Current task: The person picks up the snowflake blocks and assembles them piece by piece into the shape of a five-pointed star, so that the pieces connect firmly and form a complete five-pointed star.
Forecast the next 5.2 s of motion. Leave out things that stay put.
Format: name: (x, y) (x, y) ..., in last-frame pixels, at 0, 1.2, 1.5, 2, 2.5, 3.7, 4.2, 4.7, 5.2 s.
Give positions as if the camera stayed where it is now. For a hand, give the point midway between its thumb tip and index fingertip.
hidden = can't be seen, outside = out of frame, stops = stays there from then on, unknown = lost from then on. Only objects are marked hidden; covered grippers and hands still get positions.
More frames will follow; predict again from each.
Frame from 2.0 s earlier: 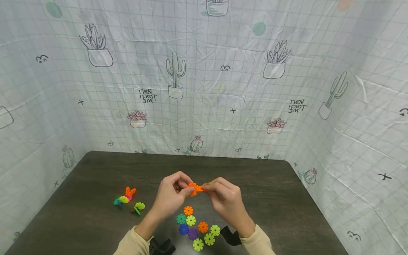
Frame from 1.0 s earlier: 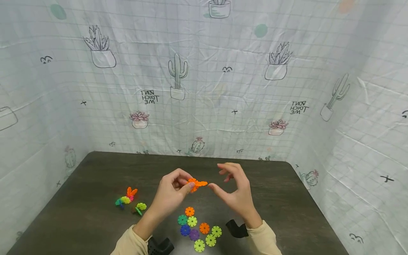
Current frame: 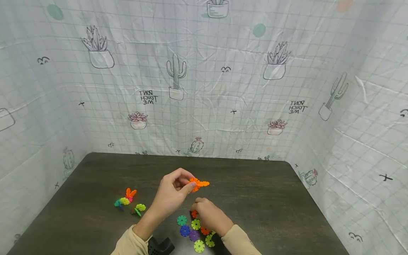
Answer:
orange snowflake block assembly: (199, 184) (194, 175) (196, 177) (197, 181) (196, 186) (166, 196) (155, 202) (152, 202) (149, 202)
orange snowflake disc: (194, 214) (206, 178) (204, 180) (202, 184) (200, 190) (169, 200) (158, 206) (156, 205) (153, 205)
left hand: (203, 181) (198, 178) (200, 179) (201, 182) (199, 189) (173, 195) (161, 199) (169, 192) (192, 212)
right hand: (201, 213) (214, 178) (212, 180) (212, 184) (209, 189) (209, 197) (207, 206) (204, 211) (201, 220)

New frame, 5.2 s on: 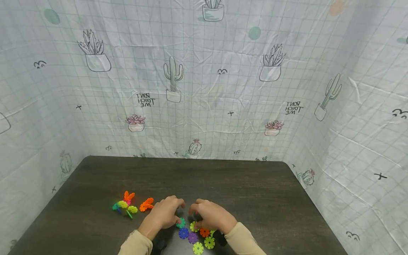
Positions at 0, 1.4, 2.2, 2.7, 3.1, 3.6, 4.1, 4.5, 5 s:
green snowflake disc: (181, 223) (188, 200) (198, 184) (199, 186) (198, 188) (196, 193) stops
lime snowflake disc: (194, 227) (198, 195) (206, 180) (207, 183) (206, 186) (204, 189) stops
left hand: (190, 214) (195, 200) (207, 179) (208, 183) (206, 188) (204, 191) stops
right hand: (199, 222) (206, 196) (216, 179) (216, 181) (215, 183) (212, 186) (211, 189) stops

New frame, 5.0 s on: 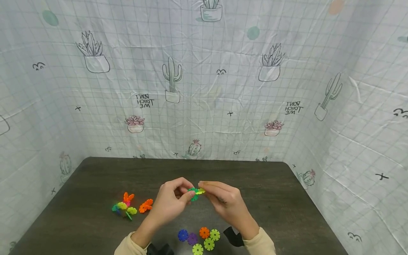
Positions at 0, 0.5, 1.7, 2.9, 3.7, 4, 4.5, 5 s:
green snowflake disc: (194, 194) (190, 189) (192, 188) (192, 186) (191, 188) (191, 190) (188, 192) (189, 187)
lime snowflake disc: (200, 191) (198, 184) (200, 184) (199, 180) (198, 183) (198, 184) (196, 187) (198, 184)
lime snowflake disc: (209, 244) (209, 244) (209, 237) (202, 189) (197, 192) (197, 193) (193, 197) (194, 191)
lime snowflake disc: (215, 234) (215, 234) (220, 242) stops
right hand: (208, 188) (209, 210) (216, 235) (213, 189) (208, 192) (208, 194) (205, 197) (205, 194)

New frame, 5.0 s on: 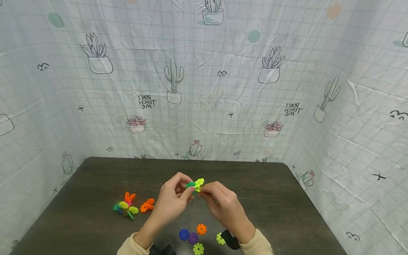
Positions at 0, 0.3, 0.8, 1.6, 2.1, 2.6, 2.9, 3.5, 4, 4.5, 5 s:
green snowflake disc: (191, 186) (188, 180) (185, 176) (184, 173) (185, 175) (184, 174) (185, 175) (186, 179) (186, 182) (189, 179) (187, 177)
lime snowflake disc: (200, 183) (197, 177) (194, 174) (194, 173) (194, 172) (192, 170) (194, 171) (194, 175) (195, 178) (198, 176) (196, 172)
lime snowflake disc: (198, 189) (197, 185) (193, 181) (193, 180) (194, 180) (195, 177) (196, 178) (196, 183) (197, 186) (198, 184) (198, 178)
orange snowflake disc: (201, 229) (201, 229) (201, 229) (201, 228) (207, 184) (208, 178) (208, 179) (206, 182) (206, 185) (208, 185) (207, 179)
left hand: (201, 186) (199, 181) (196, 175) (196, 173) (196, 175) (194, 175) (195, 176) (195, 180) (196, 183) (199, 179) (199, 174)
right hand: (207, 193) (208, 189) (206, 211) (209, 227) (212, 186) (216, 178) (215, 177) (213, 181) (213, 185) (214, 183) (215, 180)

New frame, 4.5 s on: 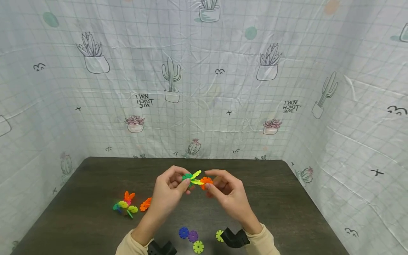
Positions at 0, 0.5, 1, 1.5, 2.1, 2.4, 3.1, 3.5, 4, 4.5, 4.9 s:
orange snowflake block assembly: (146, 204) (146, 204) (146, 204) (146, 204) hidden hidden hidden hidden (217, 162) (217, 165) (217, 166)
green snowflake disc: (187, 178) (186, 175) (185, 172) (179, 175) (164, 169) (169, 167) (171, 166) (170, 166) (177, 166) (181, 169) (183, 170)
lime snowflake disc: (196, 174) (194, 170) (191, 180) (182, 183) (166, 178) (171, 176) (174, 175) (172, 175) (181, 174) (185, 176) (187, 176)
lime snowflake disc: (197, 182) (196, 177) (195, 175) (188, 178) (173, 173) (178, 172) (180, 172) (179, 171) (188, 170) (192, 172) (193, 173)
orange snowflake disc: (206, 183) (205, 178) (204, 177) (196, 181) (182, 175) (186, 175) (189, 175) (187, 175) (197, 172) (201, 174) (203, 174)
left hand: (198, 177) (198, 172) (197, 173) (198, 176) (185, 173) (189, 171) (191, 170) (191, 170) (200, 171) (205, 172) (206, 173)
right hand: (212, 181) (213, 178) (212, 178) (205, 179) (181, 180) unknown

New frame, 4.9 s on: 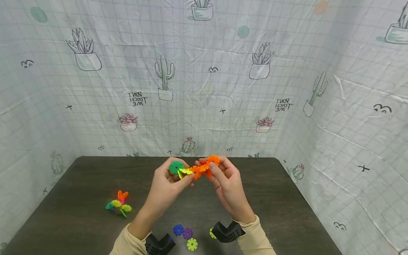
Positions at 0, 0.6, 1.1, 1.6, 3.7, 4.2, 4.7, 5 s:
orange snowflake block assembly: (209, 164) (207, 163) (204, 165) (202, 165) (201, 155) (202, 154) (202, 153) (200, 146)
orange snowflake disc: (208, 173) (206, 173) (202, 174) (202, 175) (203, 164) (203, 163) (204, 161) (203, 155)
green snowflake disc: (176, 168) (174, 168) (171, 170) (171, 171) (166, 164) stops
lime snowflake disc: (186, 171) (183, 171) (181, 172) (181, 173) (180, 167) (180, 167) (180, 165) (181, 162)
orange snowflake disc: (196, 172) (193, 172) (192, 172) (191, 173) (189, 165) (189, 165) (189, 164) (189, 159)
lime and green snowflake block pair: (126, 210) (126, 210) (126, 210) (126, 210) hidden hidden (168, 197) (186, 188)
green, lime and blue snowflake block assembly: (113, 205) (113, 205) (113, 205) (113, 205) hidden (102, 212) stops
left hand: (199, 171) (198, 171) (196, 171) (196, 172) (189, 163) (189, 162) (187, 160) (188, 158)

